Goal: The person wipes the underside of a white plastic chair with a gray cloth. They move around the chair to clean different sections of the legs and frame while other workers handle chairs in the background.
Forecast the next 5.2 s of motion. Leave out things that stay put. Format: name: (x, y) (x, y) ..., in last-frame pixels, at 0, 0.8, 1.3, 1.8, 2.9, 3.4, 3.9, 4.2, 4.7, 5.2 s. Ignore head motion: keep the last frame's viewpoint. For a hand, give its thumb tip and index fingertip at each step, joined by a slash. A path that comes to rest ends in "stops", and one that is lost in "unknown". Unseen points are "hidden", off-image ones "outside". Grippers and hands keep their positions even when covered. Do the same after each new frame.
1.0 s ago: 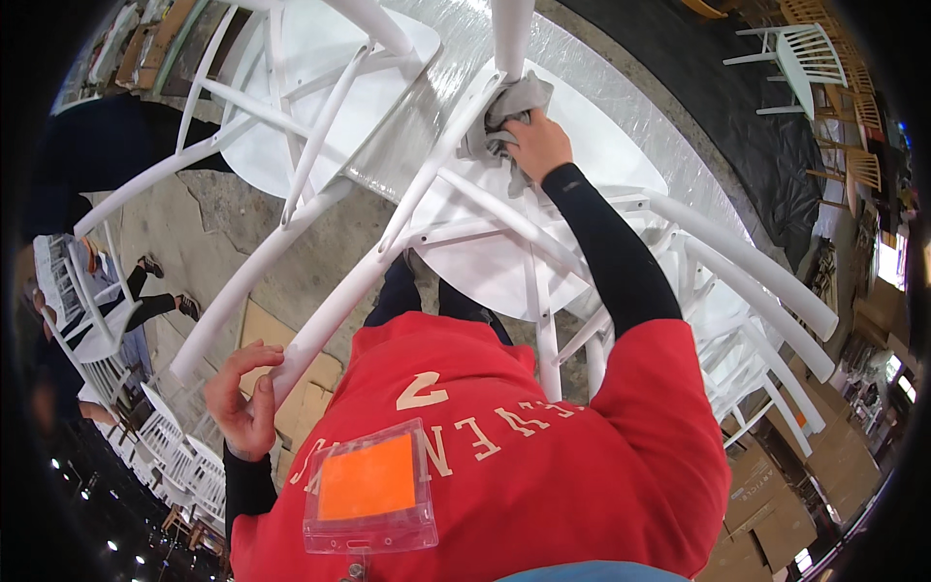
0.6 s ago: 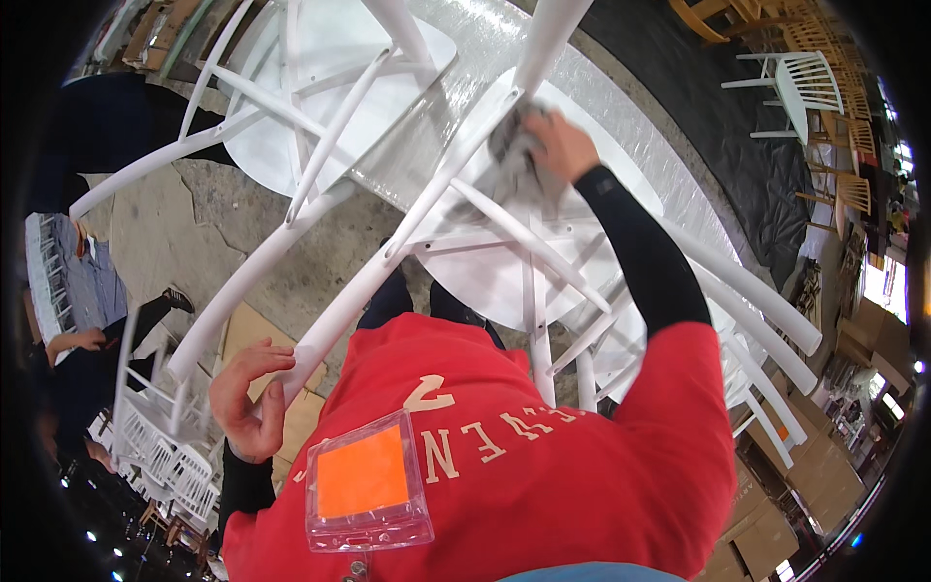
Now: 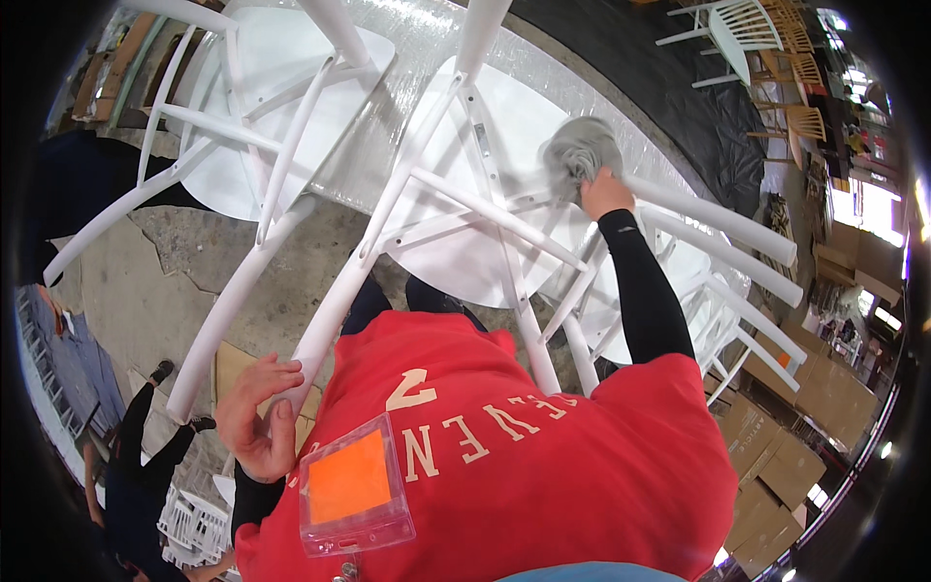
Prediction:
gray cloth: (580, 154) (509, 172) (491, 121) (556, 147) (412, 127) (395, 115) (376, 212) (414, 101) (514, 159) (435, 250)
left hand: (283, 400)/(289, 383) (284, 397)/(289, 379) (274, 396)/(279, 379) (277, 398)/(279, 380) (276, 400)/(277, 373) (280, 404)/(283, 376) (285, 414)/(287, 384) (279, 404)/(283, 378) (289, 396)/(298, 377) (302, 393)/(317, 388)
right hand: (582, 184)/(597, 181) (523, 170)/(531, 157) (497, 108)/(501, 87) (560, 158)/(568, 149) (451, 182)/(438, 172) (429, 158)/(422, 147) (416, 217)/(397, 216) (450, 129)/(446, 122) (511, 144)/(518, 140) (433, 253)/(443, 247)

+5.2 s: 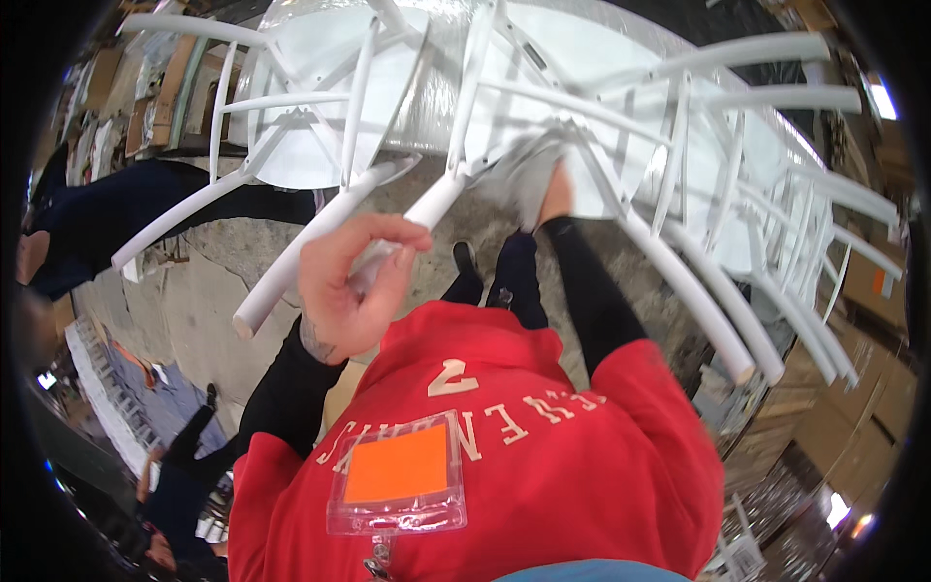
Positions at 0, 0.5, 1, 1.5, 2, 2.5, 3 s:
gray cloth: (521, 175) (513, 169) (541, 157) (639, 320) (532, 247) (595, 154) (620, 110)
left hand: (397, 254)/(414, 241) (380, 252)/(395, 240) (379, 253)/(392, 237) (377, 245)/(393, 234) (344, 235)/(351, 220) (358, 243)/(369, 229) (360, 259)/(369, 255)
right hand: (519, 177)/(528, 171) (527, 174)/(535, 165) (550, 175)/(550, 163) (641, 303)/(650, 301) (557, 223)/(565, 214) (615, 134)/(624, 134) (614, 101)/(625, 94)

